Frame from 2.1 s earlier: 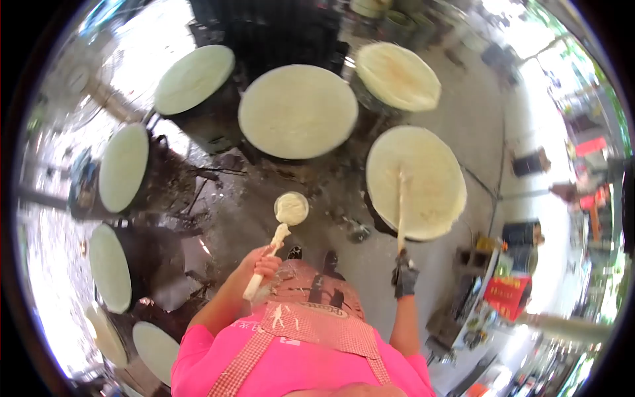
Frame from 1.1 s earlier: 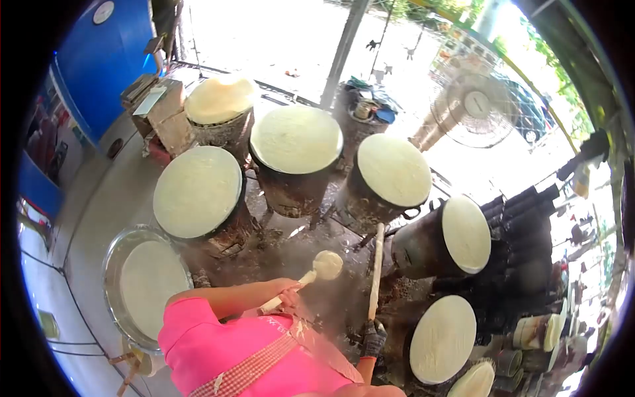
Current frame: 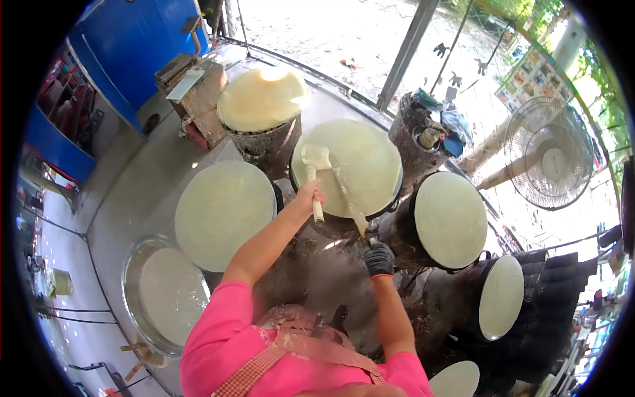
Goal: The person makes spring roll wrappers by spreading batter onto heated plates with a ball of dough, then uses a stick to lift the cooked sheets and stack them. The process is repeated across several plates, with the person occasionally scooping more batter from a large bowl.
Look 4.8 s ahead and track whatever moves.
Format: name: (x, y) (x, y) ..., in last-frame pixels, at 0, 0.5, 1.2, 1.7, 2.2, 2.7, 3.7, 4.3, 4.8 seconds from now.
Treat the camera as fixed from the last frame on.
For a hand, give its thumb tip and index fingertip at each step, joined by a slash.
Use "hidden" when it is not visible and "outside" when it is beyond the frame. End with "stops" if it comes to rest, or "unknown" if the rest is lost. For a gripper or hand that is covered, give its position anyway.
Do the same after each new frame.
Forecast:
batter-coated ladle: (314, 179) (278, 181) (331, 324) outside outside outside outside outside outside
long wooden spreading stick: (351, 203) (342, 199) (396, 317) outside outside outside hidden outside outside
left hand: (317, 178)/(315, 186) (274, 189)/(279, 193) (307, 326)/(296, 337) outside outside outside outside outside outside
right hand: (365, 242)/(369, 238) (358, 239)/(362, 241) (362, 360)/(366, 358) outside outside outside unknown

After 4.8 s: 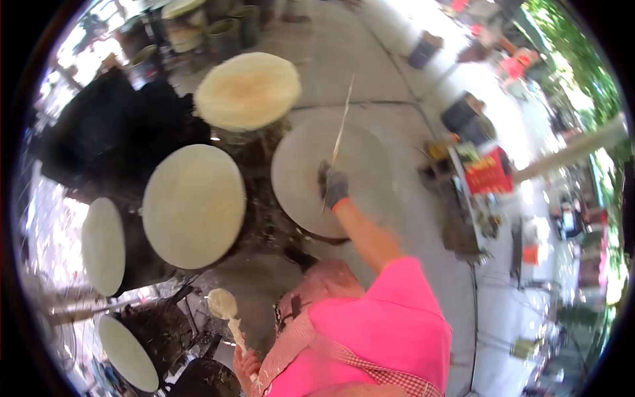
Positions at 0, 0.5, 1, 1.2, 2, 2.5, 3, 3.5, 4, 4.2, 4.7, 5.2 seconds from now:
batter-coated ladle: (235, 331) (268, 363) outside outside outside outside outside (351, 187) (327, 149) (314, 169) (306, 270) (313, 272)
long wooden spreading stick: (341, 129) (307, 178) outside outside outside outside (371, 340) (414, 189) (373, 166) (367, 157) (372, 171) (364, 177)
left hand: (235, 347)/(241, 343) (276, 375)/(284, 371) outside outside outside outside outside/(372, 396) (363, 201)/(352, 188) (330, 180)/(321, 155) (321, 203)/(308, 177) (316, 297)/(299, 278) (327, 295)/(307, 279)
right hand: (327, 162)/(323, 174) (328, 234)/(330, 228) (318, 387)/(312, 382) outside outside outside (407, 310)/(403, 305) (444, 219)/(442, 204) (402, 198)/(403, 197) (383, 187)/(382, 185) (391, 192)/(388, 197) (387, 193)/(389, 198)

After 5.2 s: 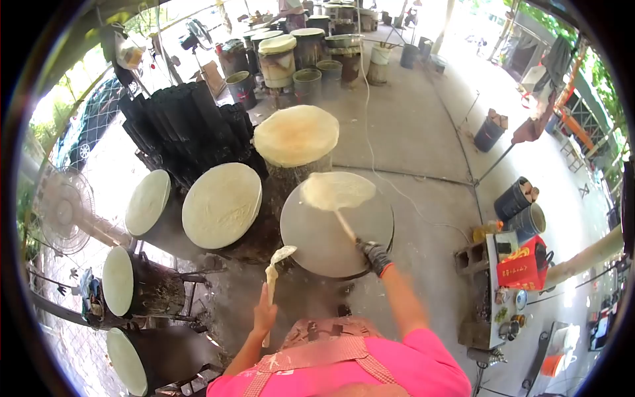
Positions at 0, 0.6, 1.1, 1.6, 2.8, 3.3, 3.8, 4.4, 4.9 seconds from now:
batter-coated ladle: (271, 282) (266, 302) (260, 325) (258, 329) (228, 361) (238, 365) (262, 349) (282, 342) (255, 345)
long wooden spreading stick: (344, 223) (353, 186) (320, 202) (317, 224) (354, 278) (356, 262) (355, 286) (375, 194) (359, 253)
left hand: (273, 306)/(263, 285) (279, 326)/(265, 310) (278, 345)/(261, 333) (277, 349)/(260, 337) (237, 381)/(230, 365) (241, 386)/(247, 371) (261, 366)/(267, 355) (279, 354)/(278, 365) (256, 356)/(259, 359)
right hand: (363, 244)/(364, 250) (377, 216)/(375, 217) (364, 212)/(363, 214) (366, 220)/(369, 221) (363, 314)/(369, 316) (358, 296)/(363, 297) (374, 303)/(379, 300) (395, 228)/(398, 236) (371, 285)/(370, 275)

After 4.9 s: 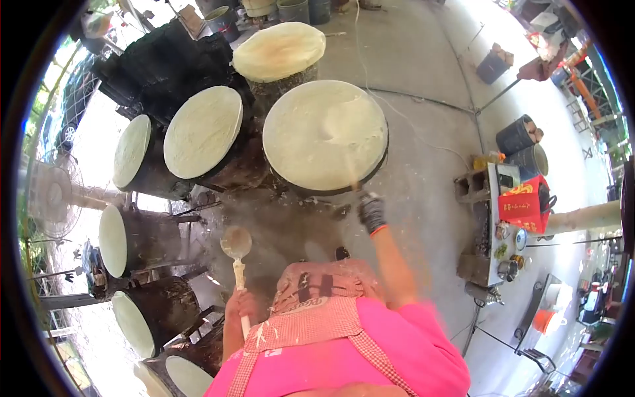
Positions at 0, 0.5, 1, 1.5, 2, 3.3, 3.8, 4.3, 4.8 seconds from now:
batter-coated ladle: (239, 275) (240, 254) (278, 175) (235, 226) (182, 253) (166, 329) (180, 349) (170, 362) (168, 372)
long wooden spreading stick: (350, 164) (340, 142) (374, 180) (270, 177) (194, 192) (146, 326) (129, 388) (106, 388) (127, 371)
round spring roll wrapper: (132, 324) (132, 324) (132, 324) (132, 324) (132, 324) (129, 328) (118, 353) (148, 395) (156, 385)
left hand: (242, 288)/(244, 291) (239, 263)/(242, 261) (289, 181)/(284, 181) (234, 235)/(238, 231) (185, 260)/(187, 252) (170, 328)/(165, 326) (182, 348)/(178, 347) (169, 358)/(166, 357) (165, 369)/(164, 368)
right hand: (365, 200)/(364, 189) (375, 165)/(377, 164) (379, 204)/(388, 213) (312, 228)/(320, 214) (241, 208)/(243, 205) (122, 306)/(123, 308) (98, 356)/(97, 355) (114, 378)/(115, 378) (136, 365)/(137, 362)

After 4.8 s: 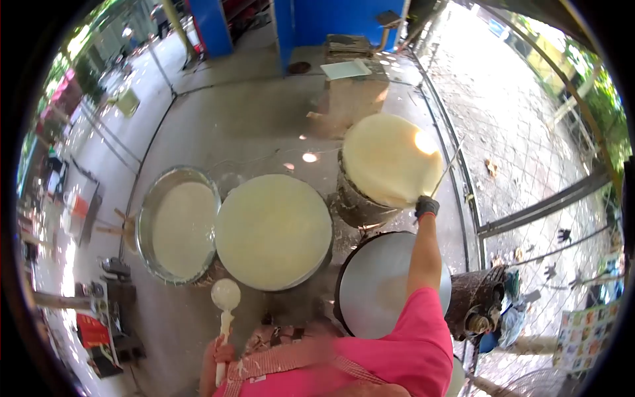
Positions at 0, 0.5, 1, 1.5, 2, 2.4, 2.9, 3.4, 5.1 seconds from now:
batter-coated ladle: (224, 325) (159, 284) (160, 268) (55, 248) (98, 265) (124, 270) (257, 361) (404, 311) (315, 299)
long wooden spreading stick: (446, 169) (248, 193) (188, 265) (104, 218) (155, 270) (194, 294) (295, 383) (409, 360) (419, 312)
left hand: (219, 337)/(228, 332) (161, 301)/(165, 290) (162, 270)/(163, 273) (56, 254)/(58, 245) (97, 263)/(96, 269) (124, 270)/(119, 275) (254, 353)/(252, 363) (391, 322)/(400, 304) (296, 315)/(303, 296)
right hand: (422, 194)/(421, 201) (272, 212)/(282, 209) (202, 271)/(210, 270) (126, 252)/(131, 244) (177, 297)/(181, 294) (209, 326)/(218, 327) outside outside/(378, 396) (413, 348)/(413, 344)

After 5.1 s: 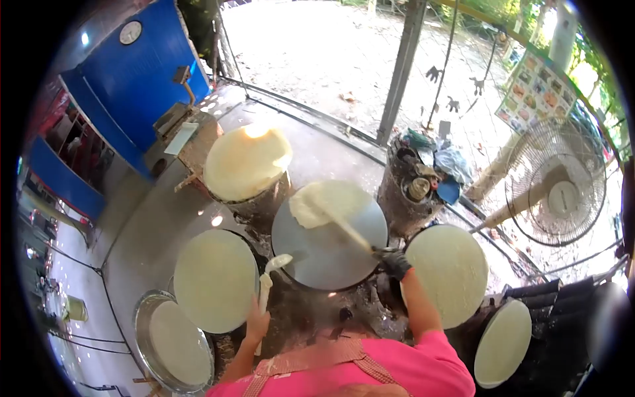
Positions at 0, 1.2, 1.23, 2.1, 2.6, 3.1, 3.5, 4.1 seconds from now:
batter-coated ladle: (265, 288) (261, 333) (261, 334) (249, 351) (229, 372) (230, 372) (250, 366) (275, 357)
long wooden spreading stick: (344, 225) (328, 239) (329, 229) (388, 289) (338, 291) (344, 271) (353, 271) (375, 240)
left hand: (265, 311)/(255, 293) (274, 356)/(260, 341) (274, 356)/(260, 341) (252, 372)/(242, 355) (234, 395)/(230, 376) (231, 389)/(232, 396) (247, 384)/(256, 377) (272, 371)/(275, 374)
right hand: (374, 251)/(371, 249) (370, 239)/(368, 237) (365, 233)/(364, 232) (429, 298)/(430, 298) (353, 336)/(359, 334) (353, 312)/(359, 311) (355, 306)/(363, 307) (378, 276)/(385, 277)

